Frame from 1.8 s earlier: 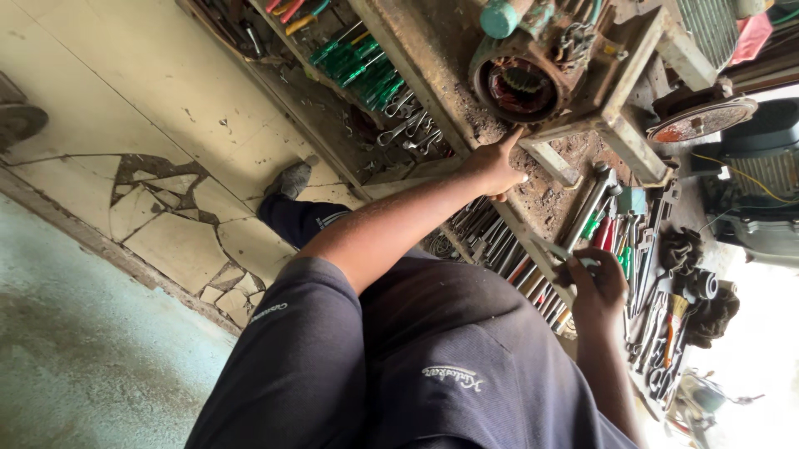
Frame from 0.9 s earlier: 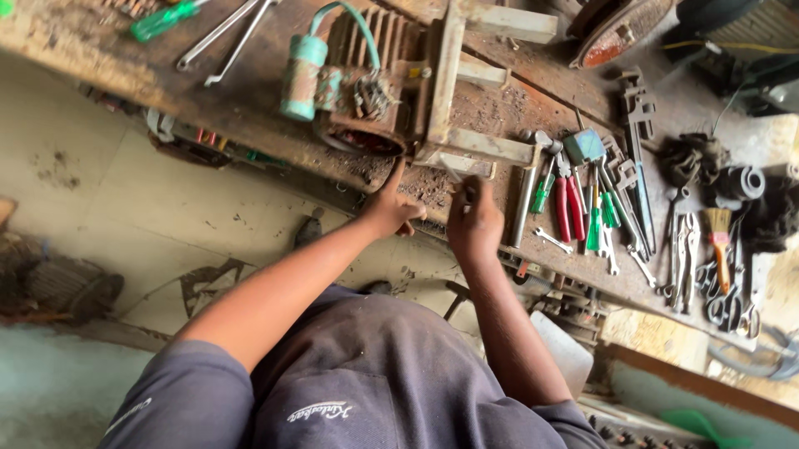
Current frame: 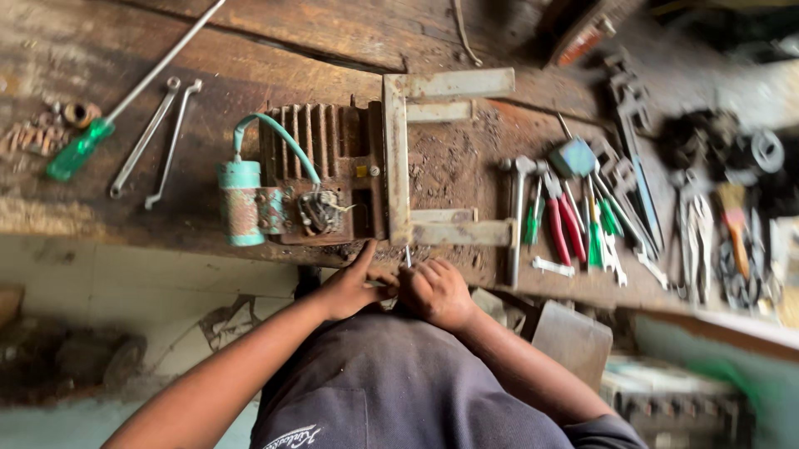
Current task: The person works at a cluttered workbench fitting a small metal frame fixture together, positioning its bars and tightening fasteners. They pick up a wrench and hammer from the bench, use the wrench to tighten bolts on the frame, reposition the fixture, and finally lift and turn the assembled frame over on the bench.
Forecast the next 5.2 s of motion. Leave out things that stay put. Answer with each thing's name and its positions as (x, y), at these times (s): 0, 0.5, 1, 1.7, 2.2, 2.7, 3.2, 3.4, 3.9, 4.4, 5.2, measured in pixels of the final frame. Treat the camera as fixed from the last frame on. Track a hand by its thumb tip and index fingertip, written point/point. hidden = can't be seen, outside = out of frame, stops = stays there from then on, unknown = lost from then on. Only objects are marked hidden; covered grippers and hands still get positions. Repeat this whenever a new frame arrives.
open-ended steel spanner: (408, 257) (395, 251) (400, 231) (424, 229) (462, 129) (401, 117) (393, 143) (395, 150) (405, 164) (414, 174) (413, 179)
left hand: (392, 292)/(374, 231) (366, 255)/(355, 229) (377, 244)/(389, 237) (365, 269)/(379, 257) (412, 286)/(407, 276) (406, 241)/(388, 229) (389, 232)/(368, 230) (403, 223)/(379, 242) (408, 216)/(370, 234) (410, 220)/(359, 199) (409, 219)/(361, 200)
right hand: (405, 288)/(403, 268) (403, 277)/(388, 267) (412, 272)/(399, 258) (437, 250)/(435, 243) (452, 137)/(448, 133) (390, 130)/(392, 130) (384, 160)/(385, 140) (386, 167)/(381, 147) (399, 173)/(388, 160) (408, 199)/(395, 175) (402, 201)/(398, 190)

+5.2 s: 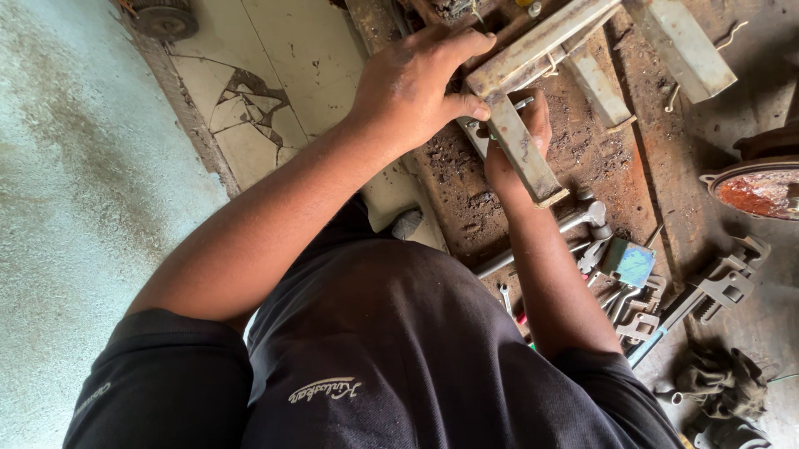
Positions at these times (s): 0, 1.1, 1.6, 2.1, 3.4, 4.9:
open-ended steel spanner: (522, 105) (523, 124) (526, 133) (494, 143) (474, 188) (571, 190)
left hand: (487, 112)/(484, 39) (488, 119)/(481, 42) (486, 118)/(480, 42) (487, 118)/(482, 42) (505, 134)/(499, 62) (497, 129)/(492, 58)
right hand: (494, 108)/(501, 100) (502, 122)/(505, 113) (505, 139)/(505, 130) (499, 147)/(506, 144) (467, 191)/(455, 166) (542, 170)/(541, 165)

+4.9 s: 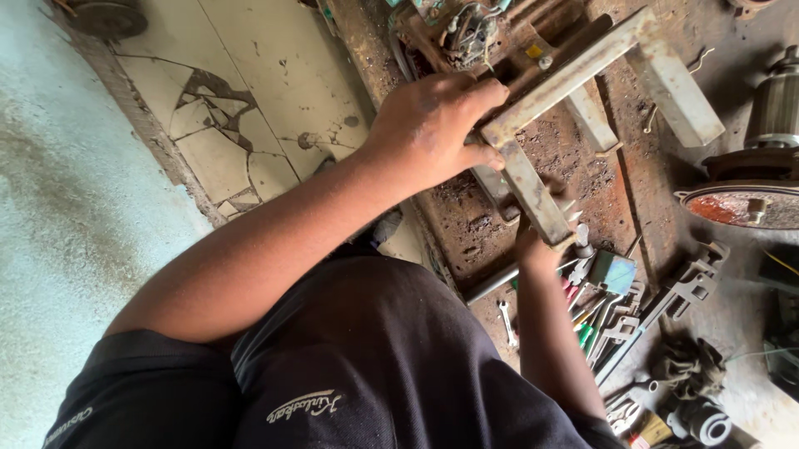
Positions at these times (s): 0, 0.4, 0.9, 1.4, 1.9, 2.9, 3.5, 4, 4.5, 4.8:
open-ended steel spanner: (562, 208) (549, 151) (544, 146) (500, 179) (458, 210) (557, 115) (497, 168) (496, 187) (544, 167) (499, 171)
right hand: (533, 190)/(532, 185) (537, 150)/(535, 143) (525, 144)/(528, 138) (532, 173)/(510, 156) (458, 203)/(457, 188) (543, 111)/(523, 121) (533, 168)/(500, 150) (489, 168)/(471, 166) (544, 154)/(514, 139) (533, 159)/(493, 142)

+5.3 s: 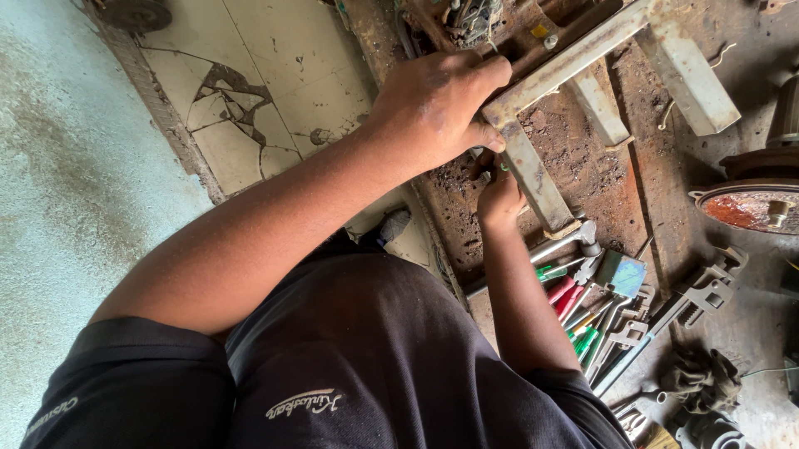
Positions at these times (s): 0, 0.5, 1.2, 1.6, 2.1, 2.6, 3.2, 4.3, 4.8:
open-ended steel spanner: (494, 171) (470, 216) (421, 197) (382, 232) (360, 214) (374, 228) (441, 327) (559, 383) (551, 391)
slim steel spanner: hidden hidden hidden (318, 105) (339, 146) hidden hidden hidden (525, 371)
left hand: (499, 146)/(484, 91) (501, 145)/(491, 90) (382, 80)/(407, 47) (289, 104)/(341, 67) (246, 83)/(297, 43) outside outside outside (380, 222)/(400, 209)
right hand: (511, 154)/(489, 145) (463, 197)/(462, 183) (474, 213)/(433, 184) (385, 219)/(422, 217) (361, 237)/(406, 225) (374, 242)/(399, 236) (424, 320)/(447, 321) (505, 375)/(529, 370) (495, 395)/(503, 394)

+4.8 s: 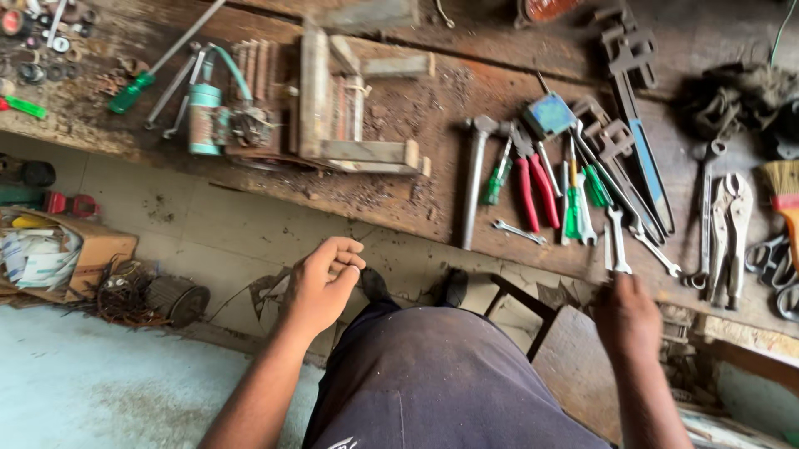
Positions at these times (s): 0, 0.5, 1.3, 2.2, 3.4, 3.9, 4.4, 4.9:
slim steel spanner: (608, 249) (436, 232) (387, 119) (362, 120) (373, 106) hidden hidden hidden
left hand: (352, 267)/(356, 247) (356, 236)/(371, 233) (372, 201)/(369, 187) (345, 182)/(335, 165) unknown
right hand: (609, 291)/(614, 284) (468, 228)/(461, 219) (384, 133)/(383, 128) (360, 132)/(360, 123) (370, 129)/(355, 106) (368, 150)/(363, 119) (370, 151)/(368, 118) (363, 138)/(359, 125)

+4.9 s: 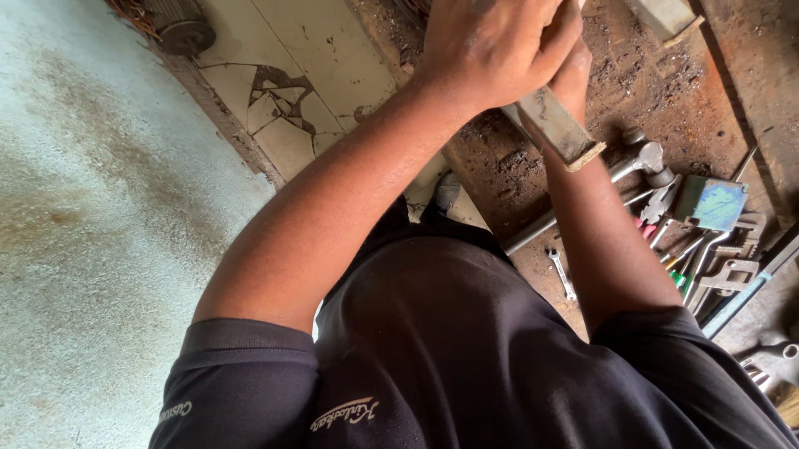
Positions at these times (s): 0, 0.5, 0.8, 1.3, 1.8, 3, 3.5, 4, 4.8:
slim steel spanner: hidden hidden hidden (509, 123) (497, 140) hidden hidden (493, 138) (495, 138)
left hand: (579, 6)/(560, 1) (586, 21)/(570, 5) (595, 13)/outside (597, 6)/outside outside (590, 5)/outside (599, 3)/outside unknown
right hand: (516, 44)/(525, 23) (532, 65)/(529, 61) (525, 84)/(537, 78) (497, 118)/(509, 90) (500, 132)/(507, 115) (550, 32)/(552, 18) (555, 51)/(534, 43) (490, 130)/(497, 98) (489, 127)/(499, 93)

